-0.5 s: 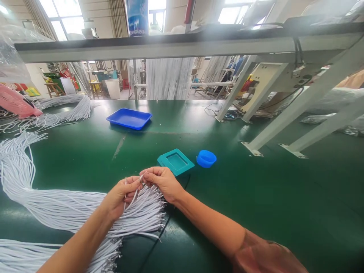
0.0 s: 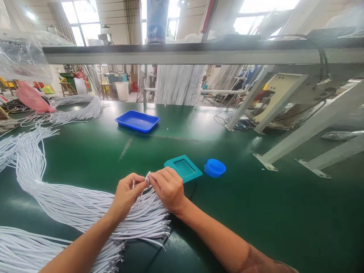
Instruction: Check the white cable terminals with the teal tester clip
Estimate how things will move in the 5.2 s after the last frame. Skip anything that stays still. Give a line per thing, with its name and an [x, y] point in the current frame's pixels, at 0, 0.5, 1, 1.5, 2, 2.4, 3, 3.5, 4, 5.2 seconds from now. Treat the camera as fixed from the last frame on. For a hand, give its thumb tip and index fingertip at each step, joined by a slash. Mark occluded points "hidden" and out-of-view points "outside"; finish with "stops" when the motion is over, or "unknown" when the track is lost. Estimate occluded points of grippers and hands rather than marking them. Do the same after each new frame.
white cable: [147, 180] [146, 180] [143, 185] [146, 185] [145, 186] [143, 185] [141, 192] [145, 189] [145, 185] [146, 182]
left hand: [148, 181]/[145, 184] [148, 180]/[145, 181] [147, 185]/[146, 175] [150, 186]/[147, 179] [150, 185]/[147, 178] [147, 183]/[144, 177] [156, 200]/[151, 203] [147, 195]/[143, 191] [146, 190]/[144, 191] [147, 184]/[145, 188]
right hand: [151, 177]/[149, 180] [149, 176]/[149, 179] [161, 178]/[155, 177] [157, 176]/[159, 179] [157, 176]/[154, 167] [164, 166]/[164, 153] [143, 193]/[144, 191] [146, 187]/[147, 187] [149, 187]/[145, 177] [150, 181]/[147, 184]

